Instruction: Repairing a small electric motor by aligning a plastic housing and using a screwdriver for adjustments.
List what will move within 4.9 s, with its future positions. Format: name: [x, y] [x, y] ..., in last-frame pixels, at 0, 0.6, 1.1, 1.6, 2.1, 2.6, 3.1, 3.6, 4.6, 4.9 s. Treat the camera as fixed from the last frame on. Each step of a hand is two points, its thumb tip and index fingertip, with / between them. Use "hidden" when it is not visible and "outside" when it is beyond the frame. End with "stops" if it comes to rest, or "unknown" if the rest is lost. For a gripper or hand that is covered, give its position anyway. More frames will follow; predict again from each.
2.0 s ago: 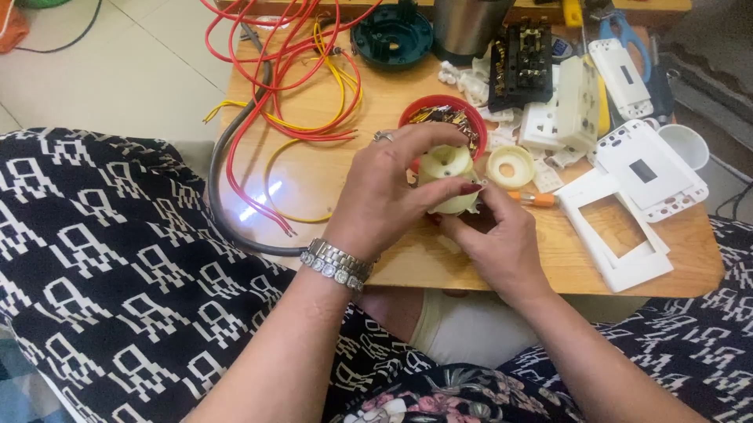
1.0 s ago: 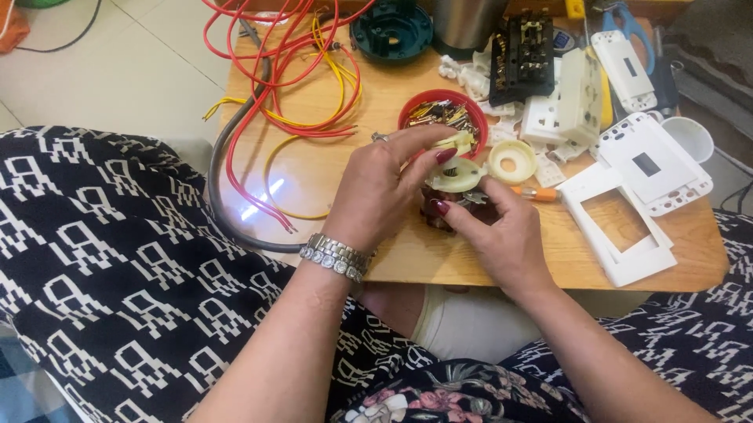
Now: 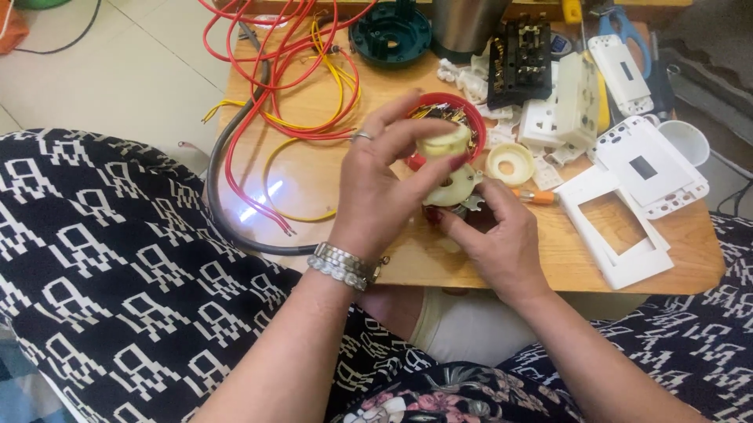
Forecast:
cream plastic gear carrier with metal shaft: [445, 142] [426, 148] [449, 160] [443, 156] [443, 157] [430, 145] [438, 158] [444, 171] [441, 164] [439, 167]
left hand: [457, 163]/[450, 131] [445, 178]/[434, 132] [436, 167]/[428, 129] [453, 180]/[431, 129] [459, 187]/[435, 133] [453, 171]/[427, 120] [453, 192]/[456, 119] [457, 200]/[457, 153] [459, 189]/[453, 140] [460, 187]/[457, 133]
right hand: [438, 219]/[455, 194] [443, 209]/[460, 173] [443, 207]/[462, 166] [442, 209]/[458, 173] stops

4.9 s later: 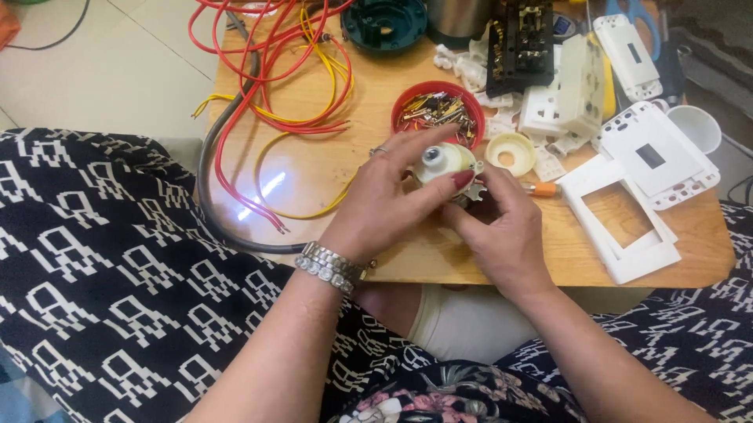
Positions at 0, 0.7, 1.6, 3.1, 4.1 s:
small electric motor with cream mounting plate: [459, 195] [461, 196] [441, 197] [427, 190] [428, 190]
round cream plastic housing cover: [509, 154] [509, 154] [509, 154] [505, 146] [477, 149]
left hand: [459, 183]/[456, 126] [462, 182]/[449, 140] [472, 225]/[430, 110] [458, 200]/[430, 141] [453, 203]/[430, 142]
right hand: [444, 210]/[459, 167] [443, 209]/[458, 174] [451, 217]/[451, 172] [542, 150]/[530, 135] [514, 145]/[499, 120]

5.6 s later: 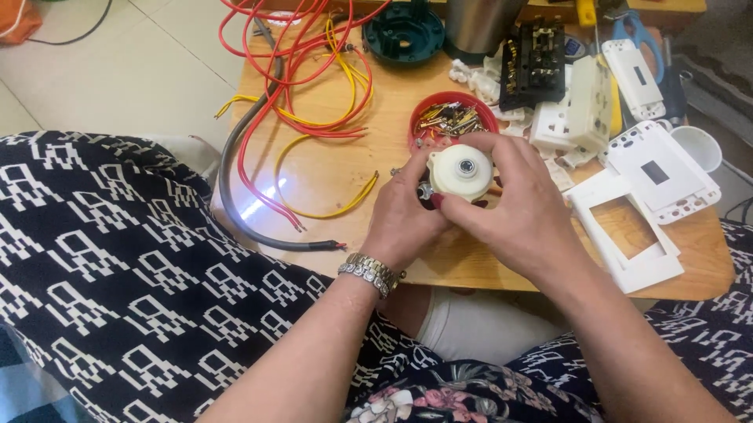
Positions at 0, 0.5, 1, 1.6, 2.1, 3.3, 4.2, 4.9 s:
cream plastic gear carrier with metal shaft: [466, 167] [464, 170] [462, 169] [462, 158] [466, 156] [478, 148] [474, 167] [464, 159]
round cream plastic housing cover: [460, 173] [459, 175] [456, 175] [455, 166] [459, 164] [469, 159] [466, 172] [461, 166]
left hand: [459, 209]/[447, 146] [459, 213]/[449, 157] [458, 214]/[442, 153] [465, 210]/[444, 133] [462, 206]/[443, 124] [477, 202]/[451, 153] [466, 211]/[449, 148] [459, 210]/[449, 155]
right hand: [444, 200]/[467, 144] [446, 206]/[462, 151] [444, 208]/[457, 154] [442, 217]/[467, 121] [469, 199]/[465, 136] [480, 172]/[472, 135] [466, 210]/[476, 148] [443, 219]/[478, 121]

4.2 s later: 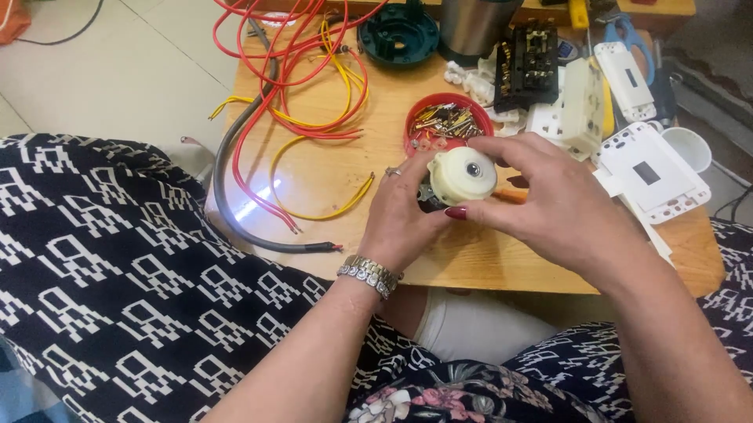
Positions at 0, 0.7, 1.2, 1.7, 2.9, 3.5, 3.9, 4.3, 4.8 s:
cream plastic gear carrier with metal shaft: [472, 170] [461, 161] [464, 160] [465, 167] hidden [455, 178] [455, 179] [450, 175] [450, 176]
round cream plastic housing cover: [464, 175] [456, 170] [459, 168] [461, 173] [451, 174] [452, 182] stops
left hand: [464, 214]/[447, 150] [456, 213]/[447, 158] [455, 208]/[445, 150] [457, 216]/[450, 155] [449, 212]/[442, 185] [462, 220]/[448, 164] [465, 224]/[451, 165] [485, 221]/[441, 145] [472, 216]/[456, 140]
right hand: [464, 214]/[474, 151] [441, 222]/[476, 124] [449, 212]/[468, 146] [459, 215]/[466, 148] [441, 189]/[441, 152] [492, 167]/[481, 148] [477, 163]/[468, 145] [467, 167]/[464, 151] [486, 162]/[487, 156]

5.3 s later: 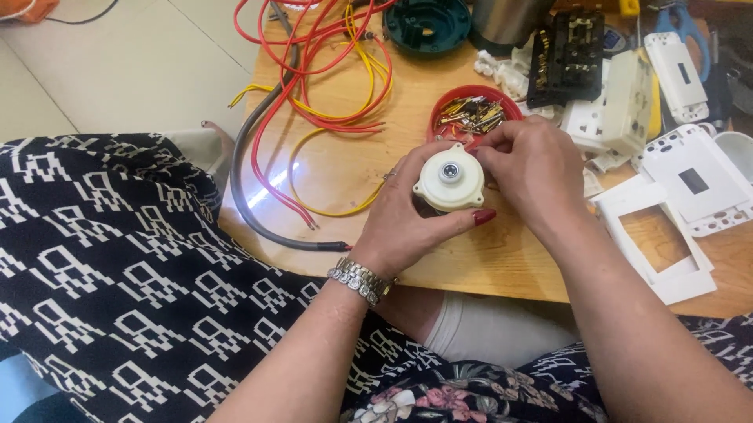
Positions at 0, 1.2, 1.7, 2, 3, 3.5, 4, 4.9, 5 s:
cream plastic gear carrier with metal shaft: [451, 172] [465, 180] [463, 179] [464, 178] [461, 175] [458, 174] [454, 177] [442, 165] [441, 163]
small metal screw: hidden [475, 152] [471, 154] [468, 153] [465, 150] [463, 148] [454, 147] [438, 144] [437, 142]
left hand: [483, 217]/[457, 140] [484, 222]/[460, 158] [483, 221]/[456, 157] [482, 222]/[456, 156] [482, 218]/[457, 155] [484, 219]/[457, 151] [480, 220]/[450, 167] [485, 207]/[444, 161] [484, 204]/[442, 162]
right hand: [483, 157]/[484, 153] [494, 146]/[486, 153] [488, 150]/[487, 164] [486, 153]/[485, 160] [474, 146]/[471, 146] [475, 144]/[466, 142] [459, 153]/[463, 156] [502, 157]/[502, 154] [497, 160]/[496, 157]

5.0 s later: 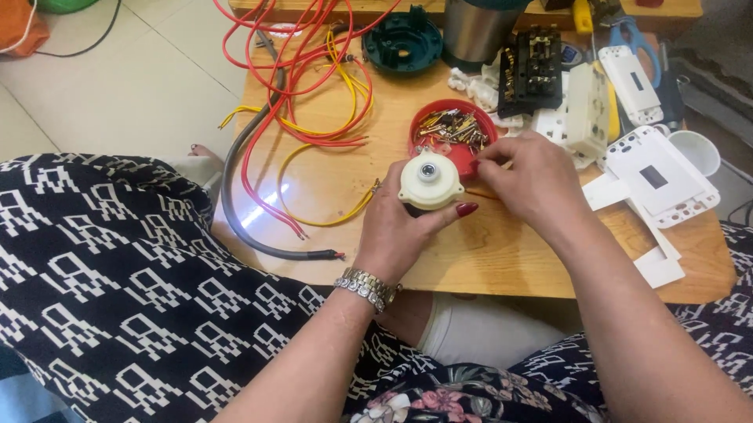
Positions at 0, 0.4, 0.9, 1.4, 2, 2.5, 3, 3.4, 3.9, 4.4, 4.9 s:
small metal screw: [424, 150] [419, 148] [422, 147] [421, 147] [417, 149] [416, 149] [414, 148] [415, 146] [416, 150] [417, 152] [409, 157]
left hand: [471, 209]/[429, 169] [472, 202]/[426, 166] [473, 205]/[425, 167] [473, 203]/[425, 167] [465, 207]/[418, 157] [463, 207]/[417, 157] [460, 204]/[418, 163] [461, 204]/[417, 160] [460, 207]/[420, 165] [459, 212]/[425, 158] [460, 214]/[424, 166]
right hand: [483, 165]/[482, 162] [478, 168]/[476, 168] [460, 169]/[457, 169] [467, 164]/[465, 166] [483, 178]/[475, 191] [476, 179]/[477, 193] [474, 180]/[473, 187] [477, 171]/[478, 186] [467, 181]/[471, 196] [475, 180]/[473, 197] [476, 164]/[469, 192]

